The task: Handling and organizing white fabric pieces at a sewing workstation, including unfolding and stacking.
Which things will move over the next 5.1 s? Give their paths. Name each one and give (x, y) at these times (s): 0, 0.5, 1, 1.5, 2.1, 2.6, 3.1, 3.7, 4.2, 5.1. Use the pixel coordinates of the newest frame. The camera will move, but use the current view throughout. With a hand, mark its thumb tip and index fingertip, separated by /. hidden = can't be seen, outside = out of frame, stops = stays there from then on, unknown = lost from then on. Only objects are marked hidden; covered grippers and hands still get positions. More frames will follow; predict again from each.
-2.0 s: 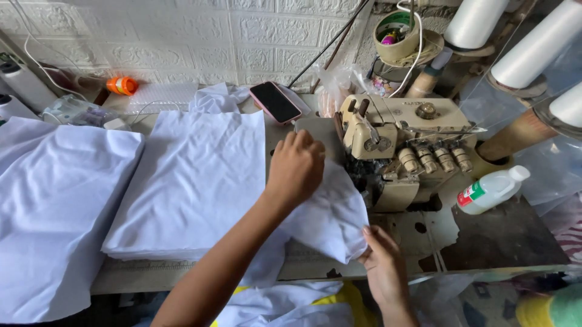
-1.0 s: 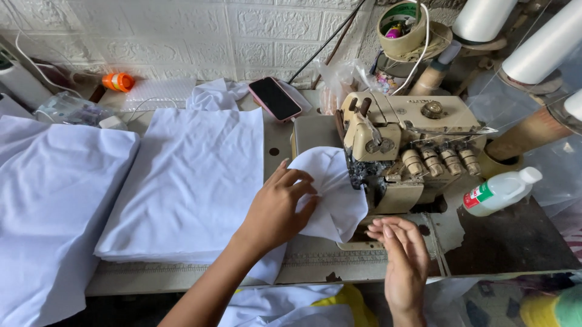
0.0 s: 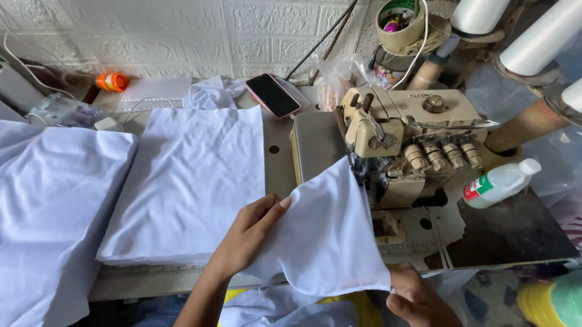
white fabric piece: (326, 238) (322, 222) (327, 233) (326, 225) (303, 201) (329, 237) (256, 320) stops
left hand: (288, 200)/(268, 224) (285, 203)/(269, 216) (310, 249)/(311, 231) (306, 261)/(304, 256) (303, 248)/(287, 249) (305, 272)/(303, 257) (248, 259)/(249, 240) (242, 249)/(242, 247) (242, 251)/(244, 248) (236, 241)/(235, 241)
right hand: (393, 295)/(365, 270) (379, 262)/(347, 247) (366, 274)/(353, 261) (360, 279)/(363, 276) (324, 215)/(317, 186) (367, 229)/(361, 215) (335, 279)/(339, 273) (298, 277)/(298, 273) (263, 257)/(260, 246) (265, 254)/(259, 246)

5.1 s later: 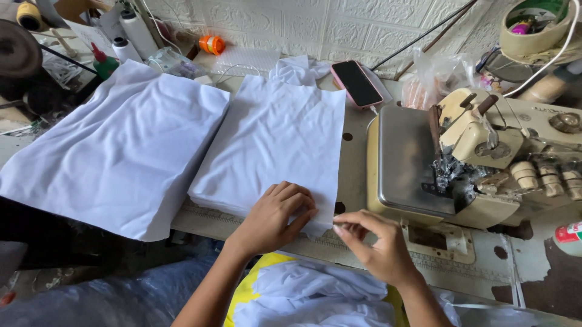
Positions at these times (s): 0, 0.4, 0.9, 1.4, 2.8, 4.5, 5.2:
white fabric piece: (276, 144) (276, 144) (276, 144) (276, 144) (279, 137) (403, 228) (350, 222)
left hand: (313, 211)/(310, 211) (310, 217)/(309, 215) (314, 209)/(311, 210) (307, 202)/(307, 198) (298, 203)/(278, 179) (315, 132)/(320, 129) (442, 229)/(444, 194)
right hand: (338, 231)/(333, 222) (344, 232)/(340, 225) (319, 216)/(322, 200) (326, 202)/(323, 200) (329, 167)/(326, 170) outside (462, 209)/(472, 199)

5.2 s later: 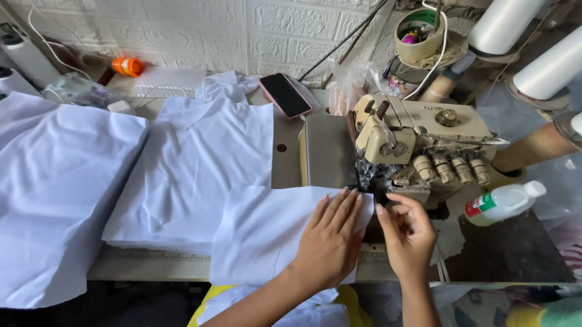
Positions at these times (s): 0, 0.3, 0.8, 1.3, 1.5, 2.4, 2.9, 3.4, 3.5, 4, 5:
white fabric piece: (286, 236) (294, 230) (298, 236) (339, 252) (337, 267) (339, 240) (317, 183) (377, 248) (379, 242) (362, 316) (289, 253)
left hand: (363, 231)/(361, 197) (366, 216)/(363, 186) (344, 216)/(320, 174) (322, 265)/(315, 282) (324, 271)/(336, 280) (339, 273)/(350, 248) (337, 187)/(339, 183) (361, 321)/(365, 304) (356, 294)/(353, 267) (324, 314)/(324, 313) (256, 172)/(265, 183)
right hand: (380, 208)/(388, 197) (375, 233)/(375, 226) (362, 277)/(359, 277) (362, 287)/(359, 285) (372, 303)/(369, 304) (382, 257)/(377, 261) (383, 200)/(381, 199) (402, 202)/(397, 219) (400, 216)/(397, 234) (403, 286)/(386, 282) (363, 301)/(361, 311)

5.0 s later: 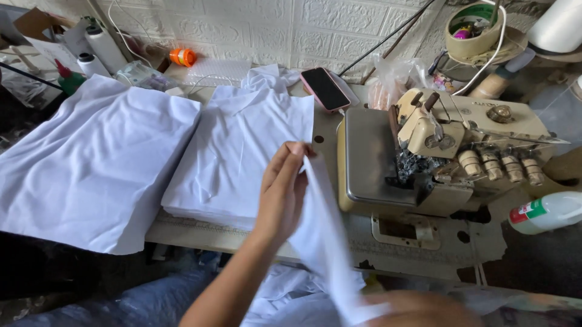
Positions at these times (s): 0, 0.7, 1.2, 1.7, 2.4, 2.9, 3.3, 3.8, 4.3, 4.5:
white fabric piece: (323, 232) (315, 232) (333, 223) (334, 212) (333, 221) (333, 223) (353, 237) (373, 260) (375, 241) (374, 220)
left hand: (301, 151)/(308, 162) (246, 151)/(274, 176) (353, 192)/(339, 177) (401, 204)/(395, 174) (404, 202)/(394, 171) (406, 205)/(393, 171) (354, 225)/(333, 211) (375, 271)/(381, 268) (379, 272)/(386, 252) (383, 247)/(387, 235)
right hand: (389, 288)/(387, 298) (414, 255)/(417, 241) (391, 198)/(395, 196) (410, 226)/(418, 216) (389, 265)/(386, 264) (387, 269)/(382, 268) (386, 273)/(386, 271) (402, 295)/(400, 290) (411, 272)/(408, 277) (417, 239)/(413, 236)

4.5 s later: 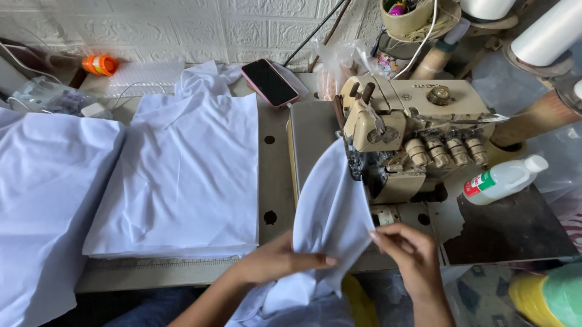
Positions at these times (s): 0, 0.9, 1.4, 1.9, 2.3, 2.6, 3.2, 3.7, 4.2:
white fabric piece: (327, 227) (349, 247) (370, 282) (299, 297) (322, 292) (307, 274) (318, 212) (319, 200) (316, 188)
left hand: (334, 263)/(342, 243) (366, 308)/(355, 305) (331, 293)/(310, 292) (297, 229)/(306, 249) (330, 313)/(319, 286) (223, 248)/(231, 250) (318, 143)/(315, 140) (362, 204)/(343, 149) (345, 205)/(334, 168)
right hand: (375, 237)/(371, 234) (387, 190)/(381, 206) (430, 221)/(428, 248) (336, 279)/(331, 271) (350, 277)/(358, 283) (389, 249)/(369, 240) (348, 233)/(345, 209) (359, 232)/(370, 220) (374, 221)/(379, 212)

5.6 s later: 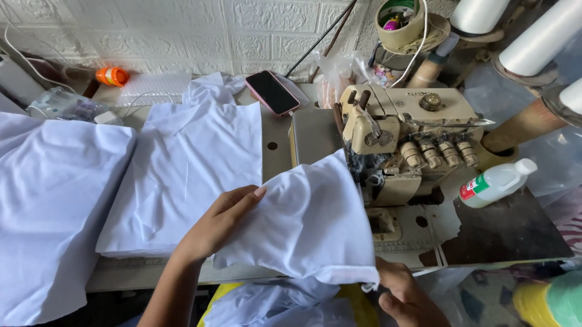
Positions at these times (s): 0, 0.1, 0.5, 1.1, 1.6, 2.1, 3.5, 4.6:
white fabric piece: (305, 223) (305, 219) (305, 219) (322, 215) (313, 224) (298, 196) (239, 319) (239, 319)
white fabric piece: (189, 170) (189, 170) (189, 170) (189, 170) (189, 170) (189, 170) (189, 170) (179, 163)
left hand: (264, 189)/(264, 214) (261, 188)/(263, 213) (235, 190)/(267, 214) (268, 235)/(275, 235) (274, 274)/(260, 258) (266, 248)/(258, 239) (237, 244)/(240, 238) (88, 191)/(84, 183)
right hand: (381, 287)/(335, 259) (379, 281)/(340, 248) (356, 283)/(338, 264) (354, 284)/(336, 258) (349, 297)/(357, 290) (334, 227)/(330, 214) (306, 289)/(302, 277) (216, 100)/(216, 100)

